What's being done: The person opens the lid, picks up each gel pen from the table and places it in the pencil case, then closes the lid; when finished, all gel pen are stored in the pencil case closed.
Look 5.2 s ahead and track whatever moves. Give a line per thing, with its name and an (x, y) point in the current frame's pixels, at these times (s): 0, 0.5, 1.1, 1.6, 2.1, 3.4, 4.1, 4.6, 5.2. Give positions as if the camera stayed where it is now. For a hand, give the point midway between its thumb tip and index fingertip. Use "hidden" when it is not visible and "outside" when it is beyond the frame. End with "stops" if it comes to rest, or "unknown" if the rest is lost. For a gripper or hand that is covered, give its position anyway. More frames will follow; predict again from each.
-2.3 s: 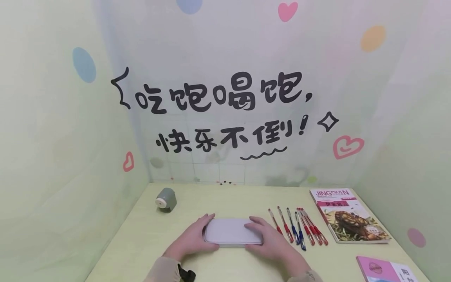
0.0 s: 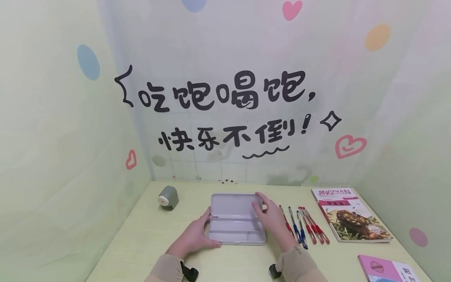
red gel pen: (316, 225) (316, 225) (316, 225) (316, 225) (315, 225) (292, 212) (254, 217) (238, 226) (235, 230)
right hand: (255, 198) (255, 199) (281, 205) (315, 219) (325, 234) (298, 218) (258, 222) (243, 230) (241, 233)

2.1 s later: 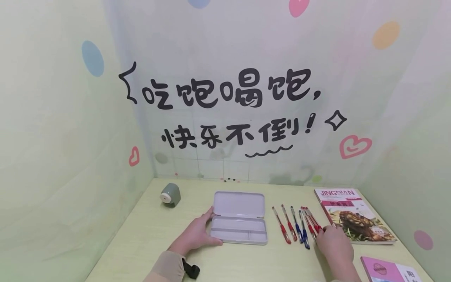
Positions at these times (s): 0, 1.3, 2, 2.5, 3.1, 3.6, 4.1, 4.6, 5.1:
red gel pen: (318, 225) (295, 212) (256, 216) (240, 225) (237, 228) stops
right hand: (327, 235) (301, 218) (260, 221) (245, 228) (242, 231) (242, 232) (262, 219) (301, 220) (320, 229)

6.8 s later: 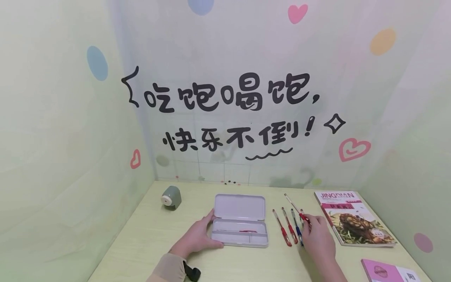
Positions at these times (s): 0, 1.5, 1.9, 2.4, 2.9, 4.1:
red gel pen: (300, 214) (237, 228) stops
right hand: (307, 220) (246, 231) (244, 233) (244, 231) (252, 225) (313, 223)

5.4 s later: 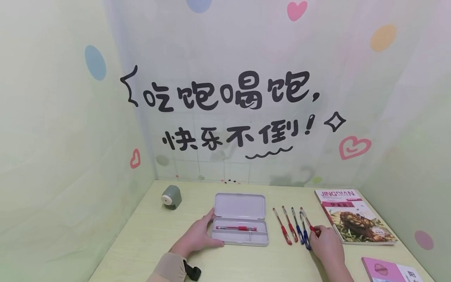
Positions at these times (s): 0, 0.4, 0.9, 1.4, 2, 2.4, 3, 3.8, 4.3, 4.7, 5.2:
red gel pen: (311, 227) (309, 220) (281, 212) (255, 214) (241, 219) (237, 224) stops
right hand: (317, 234) (314, 225) (286, 217) (261, 219) (248, 224) (243, 226) (244, 226) (287, 215) (305, 223) (308, 230) (310, 233)

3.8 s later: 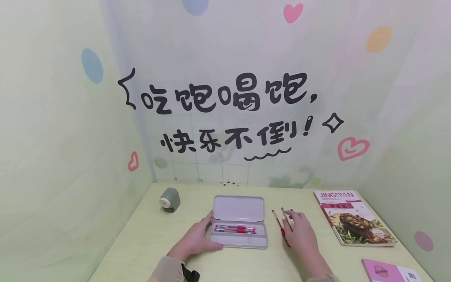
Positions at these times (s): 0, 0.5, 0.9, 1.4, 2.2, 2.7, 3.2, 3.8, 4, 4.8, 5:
blue gel pen: (304, 232) (304, 232) (305, 231) (305, 232) (278, 216) (246, 219) (234, 223) stops
right hand: (286, 217) (304, 225) (308, 232) (310, 235) (279, 218) (249, 223) (237, 225) (236, 225) (240, 224) (291, 220) (296, 223)

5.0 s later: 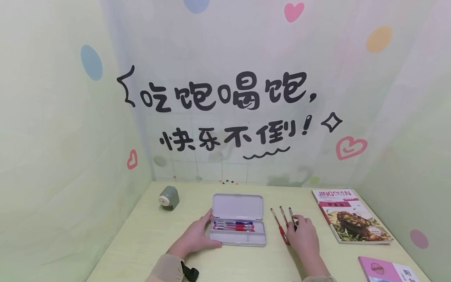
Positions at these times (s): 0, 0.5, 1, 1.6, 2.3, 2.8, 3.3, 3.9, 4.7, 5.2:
blue gel pen: (295, 224) (295, 225) (296, 226) (290, 218) (247, 217) (234, 222) stops
right hand: (294, 221) (298, 228) (299, 231) (292, 220) (251, 220) (239, 225) (237, 226) (258, 222) (290, 225) (291, 230)

